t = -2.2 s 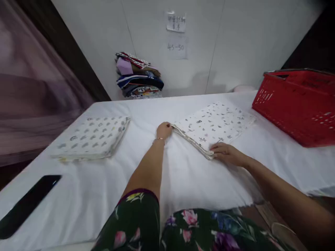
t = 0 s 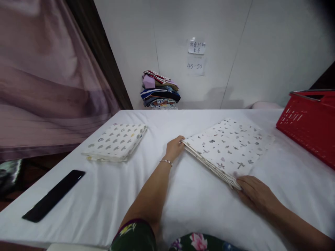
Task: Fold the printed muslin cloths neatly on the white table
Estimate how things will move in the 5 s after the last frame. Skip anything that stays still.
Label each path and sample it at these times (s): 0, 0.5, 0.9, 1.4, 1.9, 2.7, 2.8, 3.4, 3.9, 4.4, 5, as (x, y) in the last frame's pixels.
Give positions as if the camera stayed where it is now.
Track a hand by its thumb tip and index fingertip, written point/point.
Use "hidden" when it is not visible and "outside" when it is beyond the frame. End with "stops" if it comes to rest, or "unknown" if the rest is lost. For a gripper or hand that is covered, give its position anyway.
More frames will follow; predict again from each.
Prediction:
white muslin cloth with small scattered prints: (229, 147) (226, 150) (223, 150) (225, 152) (212, 139) (217, 134) (218, 133) (216, 133) stops
left hand: (182, 144)/(184, 141) (182, 148)/(185, 146) (191, 135)/(190, 139) (205, 131)/(202, 132) (196, 124)/(191, 127) (186, 145)/(188, 144) (190, 146)/(193, 145) (193, 148)/(197, 150) (194, 146)/(195, 149) (193, 147)/(195, 149) (188, 149)/(195, 147)
right hand: (240, 189)/(234, 184) (239, 195)/(231, 190) unknown

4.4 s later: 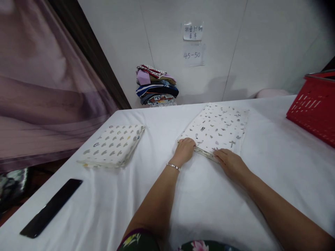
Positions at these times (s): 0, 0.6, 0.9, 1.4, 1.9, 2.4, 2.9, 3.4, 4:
left hand: (194, 146)/(196, 149) (189, 149)/(196, 146) (181, 145)/(187, 141) (179, 143)/(180, 139) (178, 143)/(181, 138) (179, 143)/(182, 138) (179, 142)/(182, 139) (183, 145)/(184, 148) (184, 145)/(187, 147)
right hand: (217, 156)/(212, 156) (217, 158)/(212, 156) (217, 158)/(213, 158) (198, 148)/(197, 150) (189, 144)/(191, 146) (189, 144)/(187, 144) stops

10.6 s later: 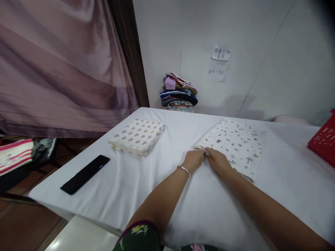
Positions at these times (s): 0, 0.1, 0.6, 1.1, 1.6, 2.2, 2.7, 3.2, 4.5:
left hand: (202, 155)/(203, 155) (199, 153)/(200, 152) (195, 147)/(196, 146) (194, 150)/(196, 144) (195, 149)/(197, 147) (194, 148)/(196, 147) (194, 149)/(198, 147) (195, 148)/(199, 148) (193, 149)/(197, 148)

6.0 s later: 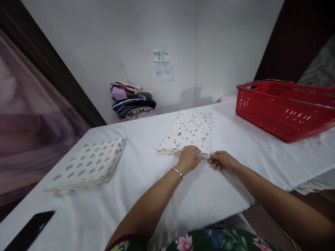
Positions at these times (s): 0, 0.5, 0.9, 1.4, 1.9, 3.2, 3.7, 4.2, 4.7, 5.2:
left hand: (202, 158)/(201, 155) (206, 152)/(205, 157) (208, 158)/(208, 158) (206, 154)/(206, 155) (206, 155)/(206, 156) (203, 151)/(204, 150) stops

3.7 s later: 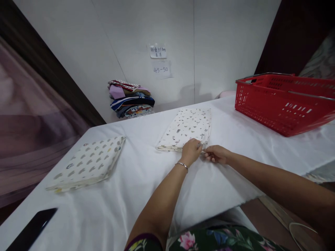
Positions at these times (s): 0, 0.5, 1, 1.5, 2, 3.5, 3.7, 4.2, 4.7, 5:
left hand: (201, 146)/(201, 147) (201, 146)/(201, 146) (200, 146)/(200, 146) (200, 146)/(200, 146) (201, 145)/(200, 145) (199, 141)/(200, 140) (199, 141)/(200, 139) (202, 145)/(205, 144) stops
right hand: (204, 151)/(205, 153) (203, 154)/(208, 155) (202, 154)/(204, 158) (210, 153)/(205, 152) (206, 154)/(202, 154) (208, 148)/(205, 149) (206, 155)/(204, 157) (212, 150)/(205, 149) (213, 148)/(206, 146) (212, 147)/(207, 146)

